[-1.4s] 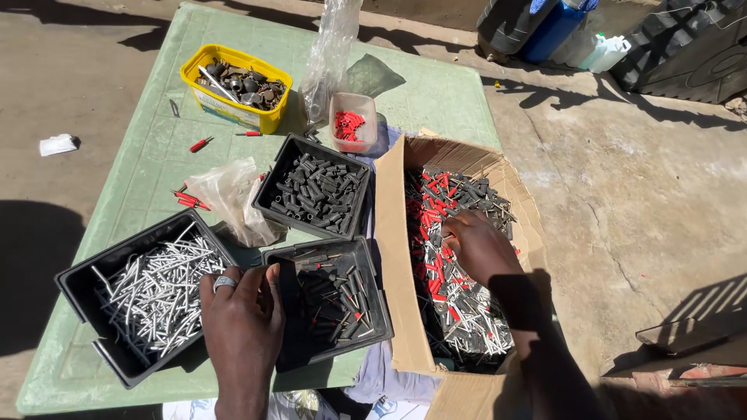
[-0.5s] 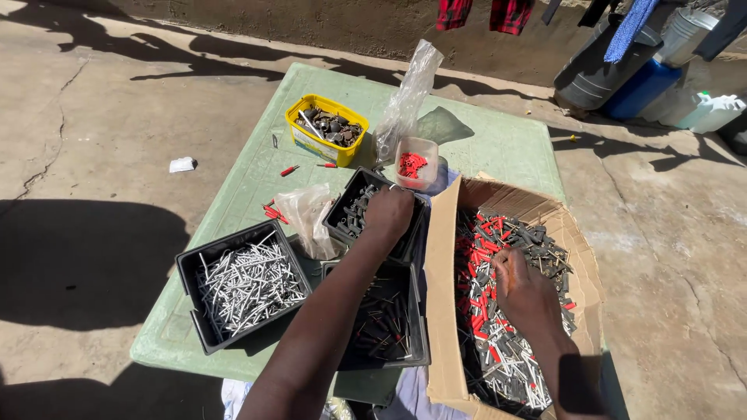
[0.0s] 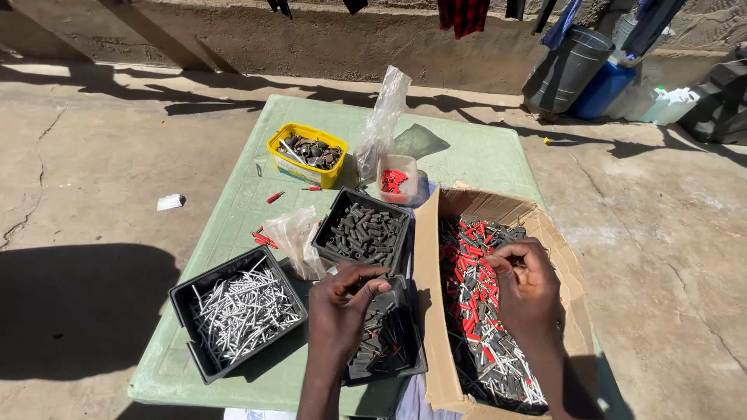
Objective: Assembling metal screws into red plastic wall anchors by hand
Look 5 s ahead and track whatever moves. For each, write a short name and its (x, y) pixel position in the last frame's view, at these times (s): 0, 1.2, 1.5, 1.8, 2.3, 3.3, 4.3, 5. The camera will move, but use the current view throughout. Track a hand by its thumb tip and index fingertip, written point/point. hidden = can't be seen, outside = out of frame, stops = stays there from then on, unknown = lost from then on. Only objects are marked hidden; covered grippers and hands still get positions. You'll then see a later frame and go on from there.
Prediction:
red anchor with metal screw: (489, 259) (387, 318) (380, 325) (392, 316) (400, 317) hidden hidden hidden
left hand: (388, 281)/(390, 272) (375, 319)/(381, 308) (369, 319)/(378, 318) (374, 322)/(385, 314) (385, 325)/(388, 309) (371, 322)/(379, 321) (346, 306)/(338, 306) (372, 313)/(372, 309)
right hand: (495, 257)/(496, 258) (417, 323)/(389, 317) (411, 325)/(382, 323) (409, 312)/(394, 314) (411, 312)/(404, 312) (387, 328)/(379, 325) (506, 282)/(496, 273) (489, 277)/(477, 272)

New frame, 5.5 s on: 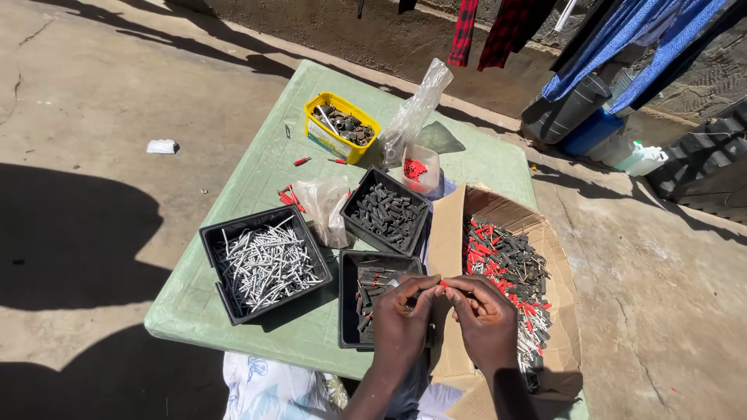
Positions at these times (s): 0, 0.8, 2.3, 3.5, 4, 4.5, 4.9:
red anchor with metal screw: (442, 285) (431, 294) (483, 287) (438, 295) (441, 294) stops
left hand: (439, 288)/(442, 278) (413, 260)/(416, 259) (443, 281)/(447, 274) (401, 217)/(407, 214) (390, 199)/(394, 199) (408, 210)/(407, 215) (412, 227)/(411, 208)
right hand: (451, 290)/(443, 285) (443, 296)/(436, 297) (498, 296)/(489, 287) (449, 299)/(442, 296) (453, 297)/(446, 294) (455, 298)/(446, 295) (460, 300)/(451, 296)

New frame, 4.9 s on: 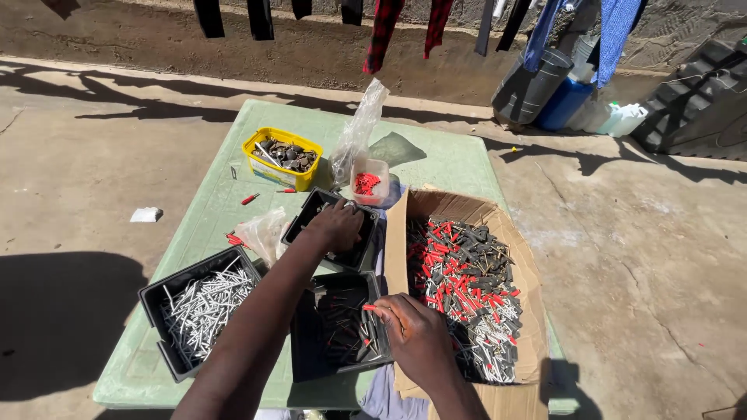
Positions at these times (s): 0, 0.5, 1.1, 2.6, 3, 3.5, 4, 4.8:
red anchor with metal screw: (370, 308) (394, 291) (385, 299) hidden hidden hidden hidden hidden
left hand: (360, 241)/(357, 223) (378, 285)/(369, 278) (371, 293)/(367, 294) (312, 300)/(301, 310) (296, 327)/(309, 305) (322, 307)/(323, 305) (326, 307)/(326, 300) (361, 318)/(360, 318)
right hand: (386, 309)/(377, 307) (407, 302)/(401, 294) (395, 302)/(391, 302) (409, 298)/(407, 289) (419, 296)/(415, 290) (505, 278)/(497, 277) (477, 300)/(471, 299) (494, 278)/(488, 280)

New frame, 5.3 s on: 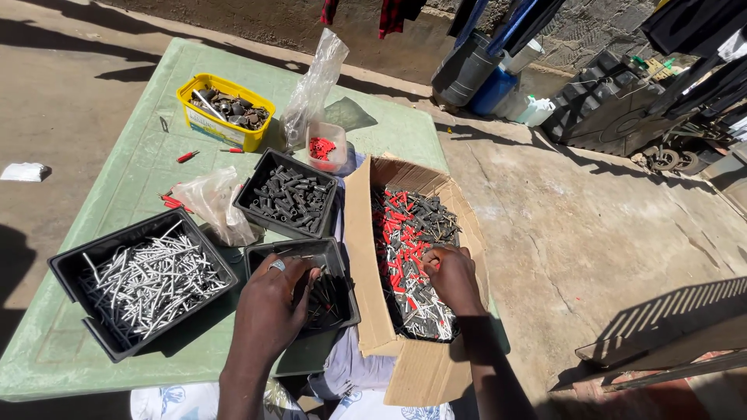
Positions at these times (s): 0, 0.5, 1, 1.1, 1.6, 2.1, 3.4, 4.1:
left hand: (315, 275)/(310, 272) (310, 274)/(308, 274) (279, 249)/(276, 245) (268, 213)/(268, 210) (312, 199)/(305, 188) (280, 190)/(294, 191) (289, 176)/(282, 179) (307, 170)/(302, 182)
right hand: (425, 267)/(424, 267) (437, 246)/(435, 225) (365, 258)/(365, 254) (361, 265)/(360, 264) (366, 263)/(362, 257) (363, 262)/(359, 258) (362, 261)/(359, 257) (393, 246)/(389, 241)

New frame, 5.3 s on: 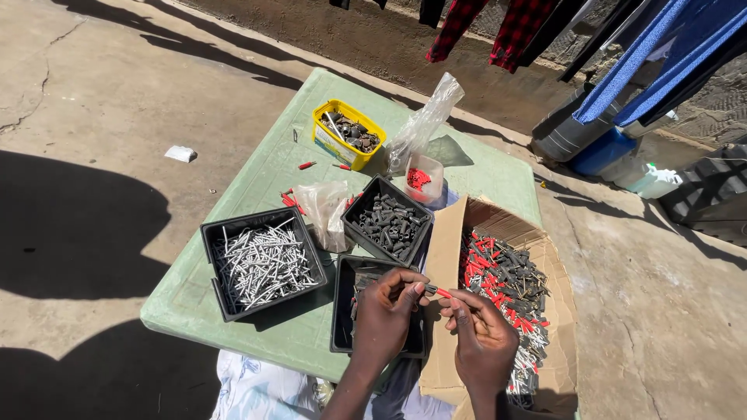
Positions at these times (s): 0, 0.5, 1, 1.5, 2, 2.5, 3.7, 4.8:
left hand: (420, 282)/(427, 286) (427, 294)/(435, 294) (430, 297)/(440, 297) (430, 299)/(438, 295) (417, 288)/(422, 286) (436, 295)/(428, 291) (421, 294)/(420, 287) (365, 289)/(375, 270)
right hand: (457, 301)/(452, 291) (451, 299)/(447, 294) (448, 302)/(444, 301) (446, 306)/(438, 303) (441, 307)/(436, 304) (443, 309)/(441, 303) (435, 313)/(429, 311) (529, 273)/(521, 267)

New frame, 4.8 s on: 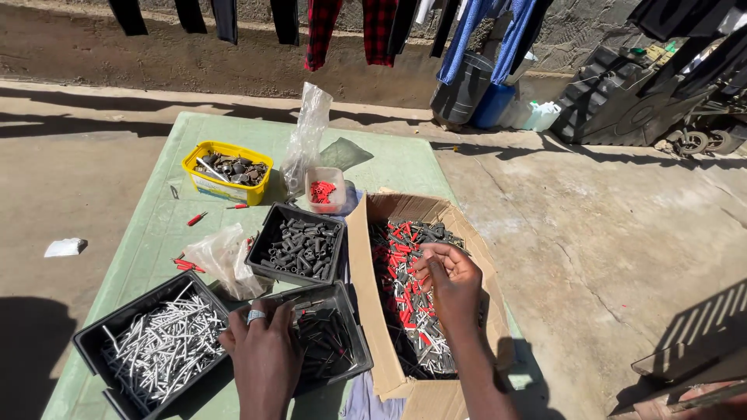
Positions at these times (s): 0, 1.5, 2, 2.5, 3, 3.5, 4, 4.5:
red anchor with metal screw: hidden hidden (390, 302) (389, 290) (387, 289) (388, 289) (390, 288) (368, 304)
left hand: (286, 328)/(292, 305) (305, 334)/(300, 307) (268, 282)/(260, 267) (290, 235)/(292, 234) (273, 222)/(280, 225) (294, 231)/(297, 229) (315, 227)/(316, 231) (335, 312)/(335, 309)
right hand: (428, 252)/(421, 249) (415, 260)/(415, 254) (407, 311)/(390, 299) (403, 294)/(397, 288) (401, 293)/(396, 289) (402, 293)/(397, 285) (403, 293)/(398, 285) (377, 306)/(377, 299)

